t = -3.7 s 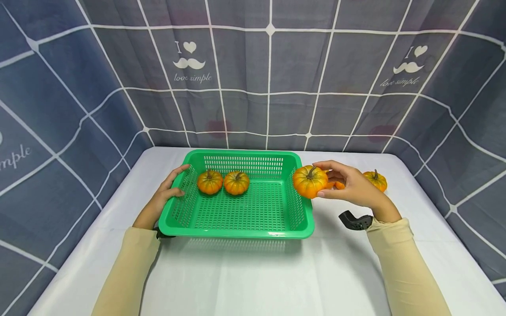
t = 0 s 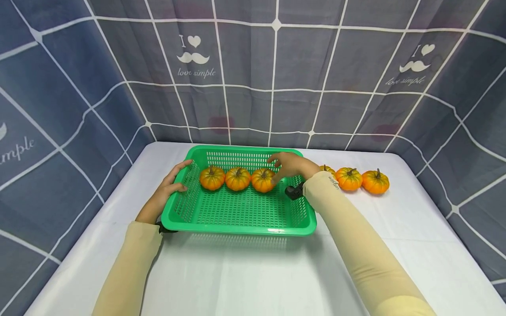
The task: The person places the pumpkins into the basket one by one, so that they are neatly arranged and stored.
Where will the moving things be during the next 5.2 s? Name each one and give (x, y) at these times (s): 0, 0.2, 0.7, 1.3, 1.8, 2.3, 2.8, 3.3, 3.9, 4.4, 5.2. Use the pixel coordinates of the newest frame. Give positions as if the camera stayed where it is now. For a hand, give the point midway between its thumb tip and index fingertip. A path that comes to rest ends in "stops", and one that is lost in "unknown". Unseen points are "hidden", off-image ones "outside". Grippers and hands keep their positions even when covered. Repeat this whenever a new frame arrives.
right hand: (268, 172) (270, 168) (276, 164) (293, 158) (309, 159) (332, 158) (357, 162) (381, 167) (394, 178) (385, 183) (387, 183)

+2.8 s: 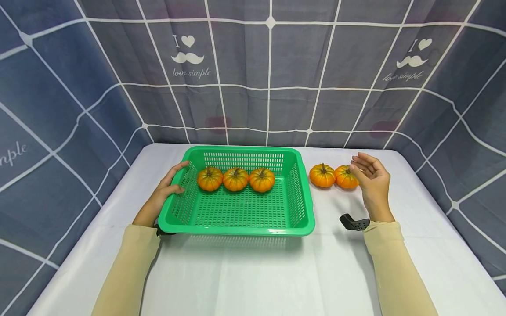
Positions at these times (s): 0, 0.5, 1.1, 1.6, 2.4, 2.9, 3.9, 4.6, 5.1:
small orange pumpkin: (375, 179) (375, 179) (375, 179) (374, 180) (378, 178) (380, 171) (367, 160) (346, 162) (329, 169)
right hand: (355, 160) (380, 164) (393, 174) (385, 180) (387, 180) (389, 173) (374, 160) (353, 163) (336, 168)

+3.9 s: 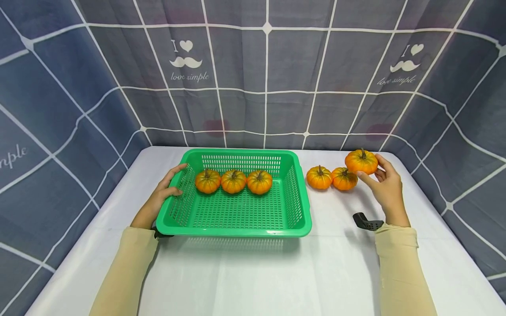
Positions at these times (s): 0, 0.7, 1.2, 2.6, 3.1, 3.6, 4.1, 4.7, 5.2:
small orange pumpkin: (361, 162) (341, 164) (325, 171) (279, 186) (262, 187) (249, 189) (235, 194) (223, 202) (216, 207)
right hand: (370, 162) (348, 165) (332, 170) (285, 184) (266, 185) (252, 186) (237, 190) (224, 200) (216, 203)

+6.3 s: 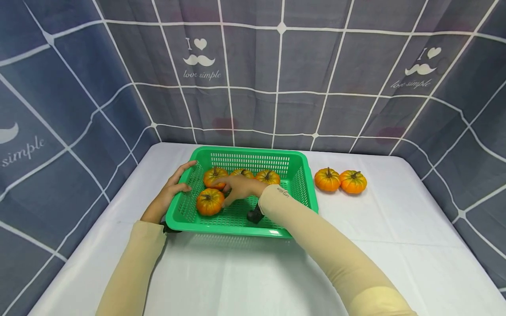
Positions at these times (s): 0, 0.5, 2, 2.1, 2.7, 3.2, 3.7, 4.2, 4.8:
right hand: (213, 197) (219, 196) (265, 157) (269, 156) (295, 157) (316, 160) (339, 159) (367, 163) (372, 176)

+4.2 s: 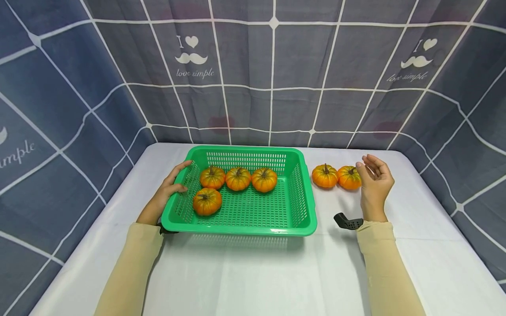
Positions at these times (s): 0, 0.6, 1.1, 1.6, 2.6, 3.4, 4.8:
small orange pumpkin: (349, 178) (349, 178) (349, 178) (351, 178) (358, 172) (349, 163) (320, 178)
right hand: (363, 158) (370, 171) (364, 177) (358, 180) (364, 174) (355, 164) (324, 175)

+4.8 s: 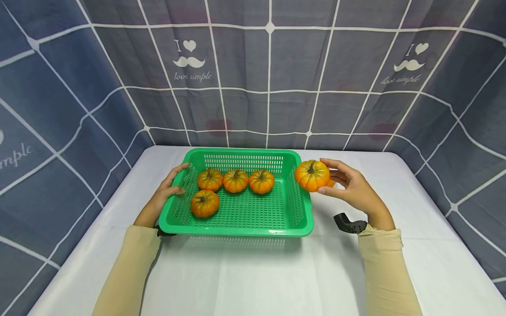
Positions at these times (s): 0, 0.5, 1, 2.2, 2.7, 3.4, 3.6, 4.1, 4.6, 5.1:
small orange pumpkin: (312, 176) (297, 183) (283, 188) (248, 196) (241, 201) (235, 204) stops
right hand: (320, 176) (304, 182) (286, 185) (251, 193) (242, 199) (237, 202) (235, 202) (235, 199) (240, 185) (253, 172)

